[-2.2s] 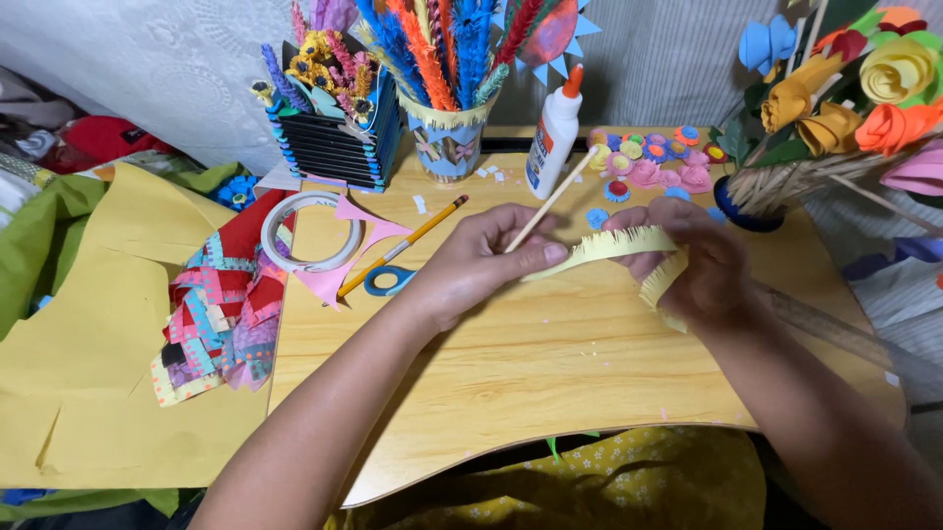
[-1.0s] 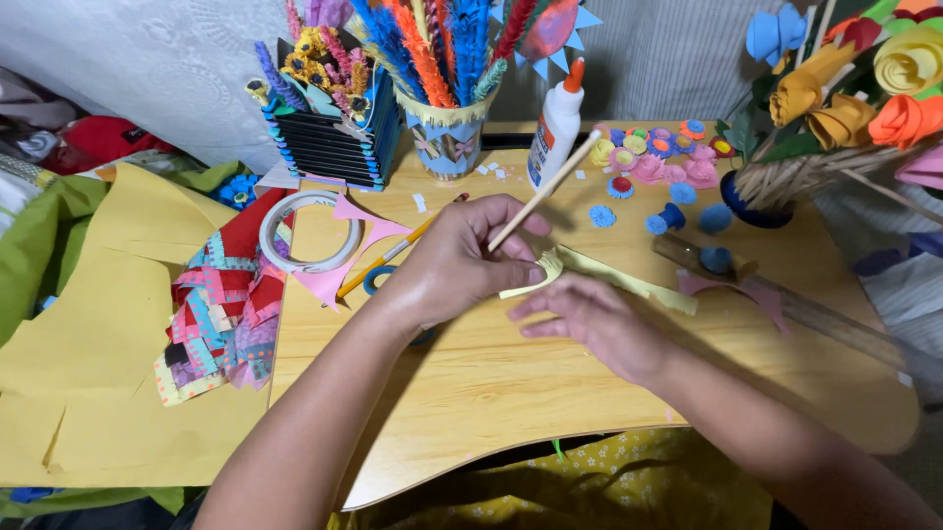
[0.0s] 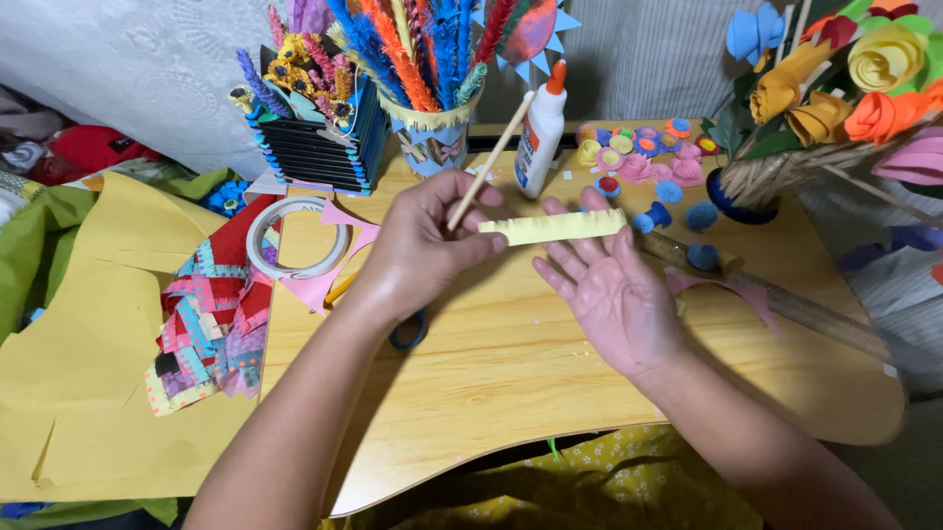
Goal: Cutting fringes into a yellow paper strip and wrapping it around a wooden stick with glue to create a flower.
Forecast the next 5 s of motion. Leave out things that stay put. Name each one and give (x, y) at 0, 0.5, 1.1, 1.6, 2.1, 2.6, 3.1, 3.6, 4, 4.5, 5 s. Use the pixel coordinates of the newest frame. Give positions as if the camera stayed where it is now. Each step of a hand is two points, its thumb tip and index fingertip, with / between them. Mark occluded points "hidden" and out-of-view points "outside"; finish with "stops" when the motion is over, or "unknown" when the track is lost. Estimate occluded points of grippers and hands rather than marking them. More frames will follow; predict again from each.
thin wooden stick: (491, 160) (431, 139) (417, 147) (443, 163) (590, 263) (561, 229) (572, 242) (567, 236) (560, 228) (569, 228) (547, 210)
fringed yellow paper strip: (578, 225) (581, 234) (588, 250) (585, 261) (609, 269) (594, 265) (597, 272) (568, 289) (597, 269) (702, 275) (585, 258)
left hand: (502, 243)/(500, 199) (440, 221)/(440, 187) (424, 228)/(421, 199) (436, 236)/(440, 214) (587, 316)/(570, 274) (559, 291)/(556, 246) (578, 301)/(563, 264) (583, 303)/(550, 249) (560, 309)/(558, 249) (561, 311)/(559, 252) (531, 286)/(536, 221)
right hand: (626, 227)/(581, 187) (692, 230)/(657, 196) (703, 262)/(675, 218) (661, 283)/(640, 237) (630, 264)/(617, 219) (607, 248)/(590, 225) (602, 254)/(593, 222) (566, 259)/(557, 215) (603, 227)/(606, 195) (771, 221)/(656, 235) (543, 283)/(516, 252)

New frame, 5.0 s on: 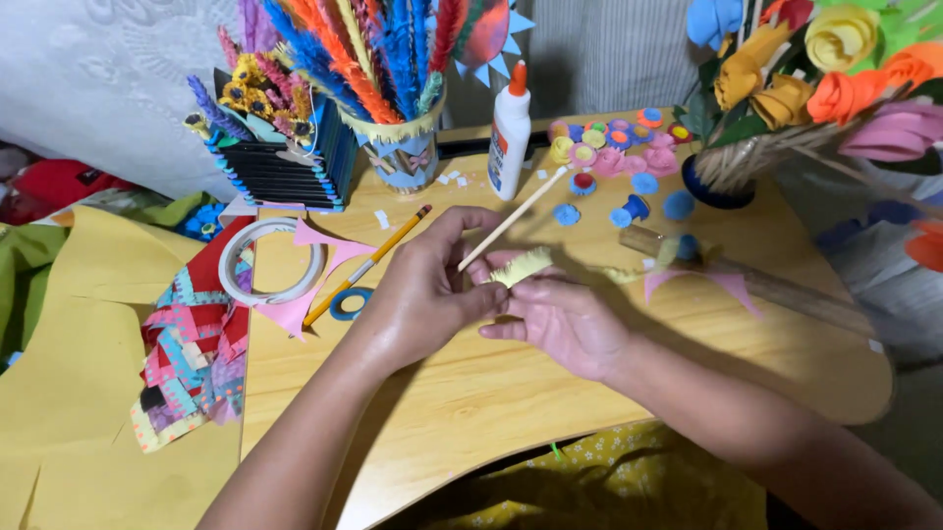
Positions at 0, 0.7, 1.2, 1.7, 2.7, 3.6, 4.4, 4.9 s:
thin wooden stick: (513, 218) (501, 213) (535, 231) (547, 237) (541, 241) (556, 238) stops
fringed yellow paper strip: (557, 262) (568, 229) (634, 203) (652, 199) stops
left hand: (503, 296)/(503, 229) (509, 279)/(506, 231) (507, 274)/(519, 271) (521, 278)/(527, 273) (517, 278)/(516, 272) (529, 279)/(536, 278) stops
right hand: (518, 290)/(489, 260) (511, 265)/(506, 254) (582, 202)/(597, 194) (604, 198)/(617, 189) (614, 205)/(611, 214) (617, 202)/(611, 172) (620, 201)/(611, 170) (619, 204)/(608, 182)

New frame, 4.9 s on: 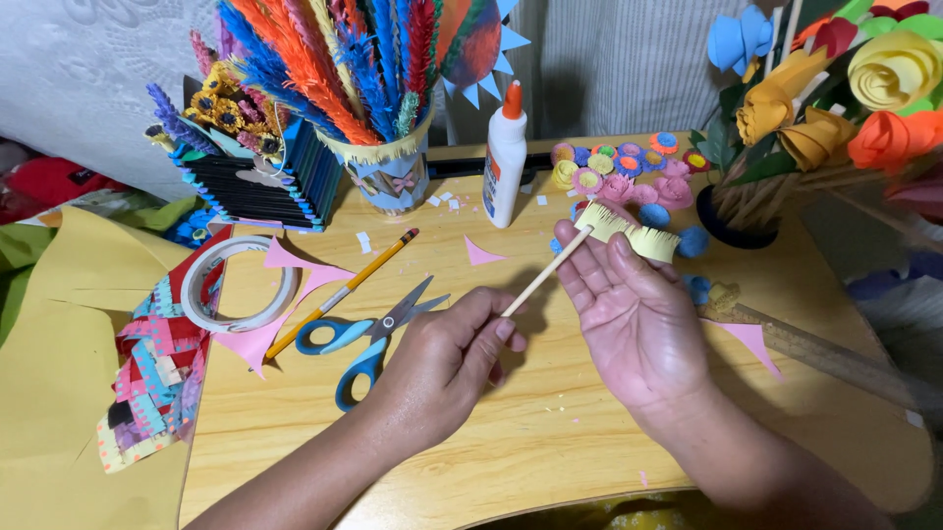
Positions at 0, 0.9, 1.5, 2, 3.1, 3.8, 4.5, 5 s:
thin wooden stick: (541, 278) (544, 276) (548, 288) (551, 289) (558, 284) (552, 254) (593, 352) (602, 347)
fringed yellow paper strip: (653, 243) (638, 236) (633, 246) (636, 248) (635, 242) (600, 221) (614, 345) (603, 373)
left hand: (508, 324)/(523, 319) (507, 326)/(526, 318) (512, 332)/(531, 325) (515, 337)/(535, 328) (543, 349)/(525, 274) (703, 251)/(733, 267) (589, 246)/(533, 163) (492, 269)/(504, 215)
right hand: (615, 243)/(604, 217) (599, 253)/(603, 227) (599, 256)/(605, 220) (599, 257)/(604, 223) (594, 250)/(611, 207) (614, 240)/(630, 194) (617, 233)/(642, 166) (609, 235)/(652, 174)

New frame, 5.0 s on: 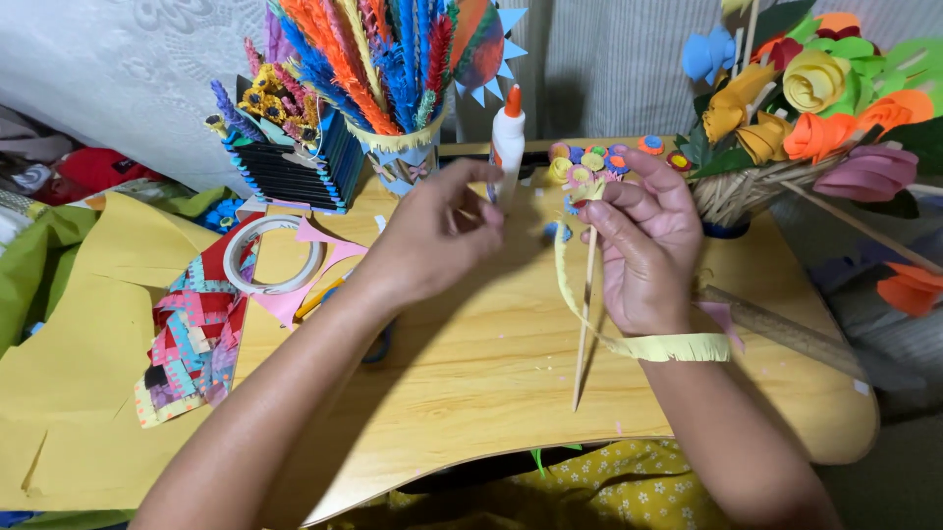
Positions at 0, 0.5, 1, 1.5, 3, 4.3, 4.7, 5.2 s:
thin wooden stick: (586, 302) (591, 297) (585, 300) (550, 223) (552, 211) (554, 210) (557, 209) (556, 202)
fringed yellow paper strip: (586, 324) (563, 334) (435, 284) (416, 270) (441, 262) (442, 268) stops
left hand: (497, 231)/(508, 188) (500, 240)/(516, 210) (468, 194)/(487, 193) (492, 170)/(507, 119) (525, 141)/(516, 158) (535, 140)/(509, 153) (539, 141)/(526, 153) (538, 138)/(527, 154)
right hand: (593, 208)/(630, 159) (591, 205)/(636, 157) (581, 210)/(621, 163) (549, 142)/(591, 84) (557, 146)/(576, 92) (566, 146)/(586, 97) (569, 143)/(590, 100) (576, 144)/(583, 115)

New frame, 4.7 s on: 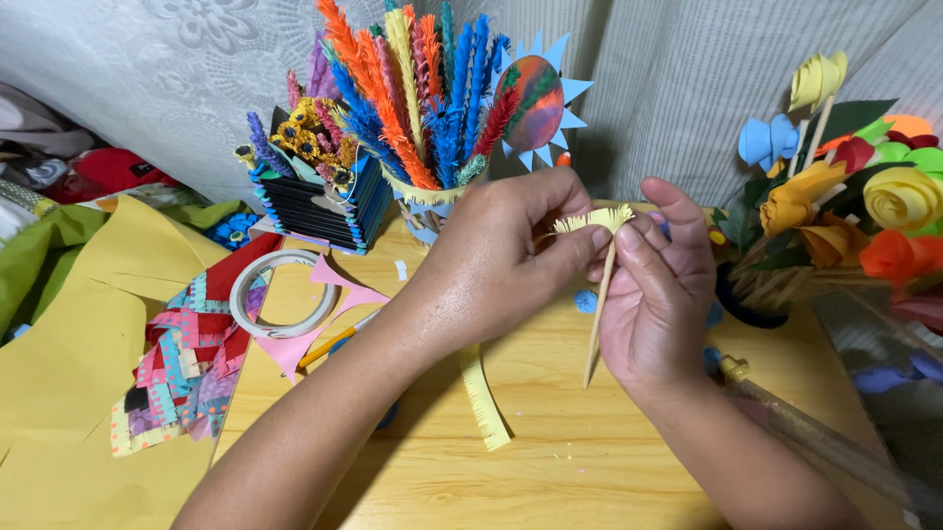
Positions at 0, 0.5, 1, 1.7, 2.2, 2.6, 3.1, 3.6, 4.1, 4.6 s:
thin wooden stick: (601, 300) (602, 296) (601, 299) (597, 293) (590, 299) (594, 303) (591, 276) (580, 299) (576, 297) (585, 285)
fringed yellow paper strip: (471, 359) (470, 361) (471, 364) (470, 367) (471, 368) (489, 340) (535, 319) (581, 317) (589, 329) (512, 349)
left hand: (600, 239)/(583, 251) (599, 237)/(585, 252) (599, 236)/(573, 252) (598, 229)/(564, 239) (599, 231)/(563, 237) (597, 235)/(570, 240) (587, 201)/(546, 244) (588, 265)/(564, 280) (590, 273)/(564, 286) (609, 227)/(584, 248)
right hand: (623, 234)/(648, 189) (632, 237)/(643, 208) (626, 234)/(641, 209) (630, 235)/(636, 229) (620, 240)/(627, 220) (627, 223)/(638, 222) (642, 209)/(606, 179) (648, 203)/(626, 211) (637, 204)/(619, 195) (631, 218)/(623, 203)

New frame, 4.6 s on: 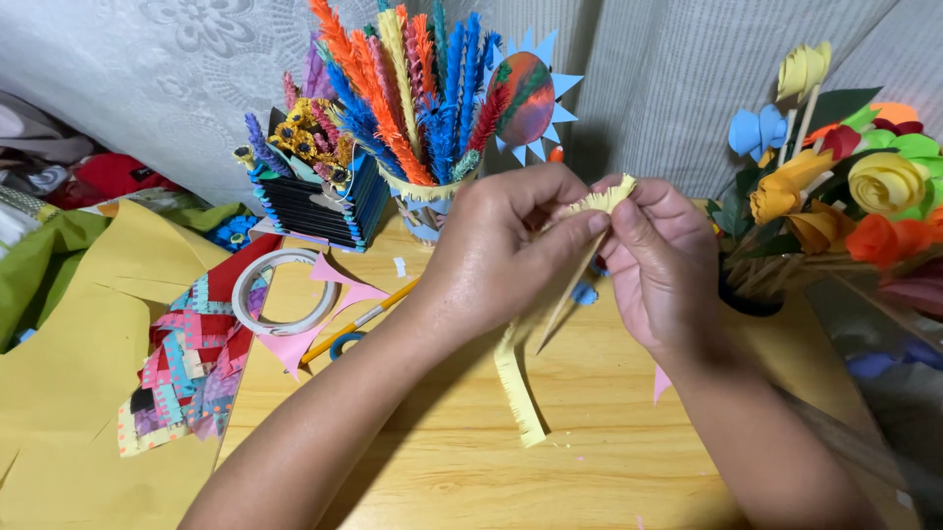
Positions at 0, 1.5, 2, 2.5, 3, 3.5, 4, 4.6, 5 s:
fringed yellow paper strip: (508, 339) (491, 348) (490, 350) (490, 354) (489, 354) (490, 353) (499, 340) stops
left hand: (599, 217)/(576, 238) (590, 213)/(579, 223) (585, 208)/(572, 221) stops
right hand: (622, 209)/(614, 194) (598, 232)/(605, 204) (603, 228)/(611, 206) (606, 226)/(610, 205) (599, 237)/(610, 197) stops

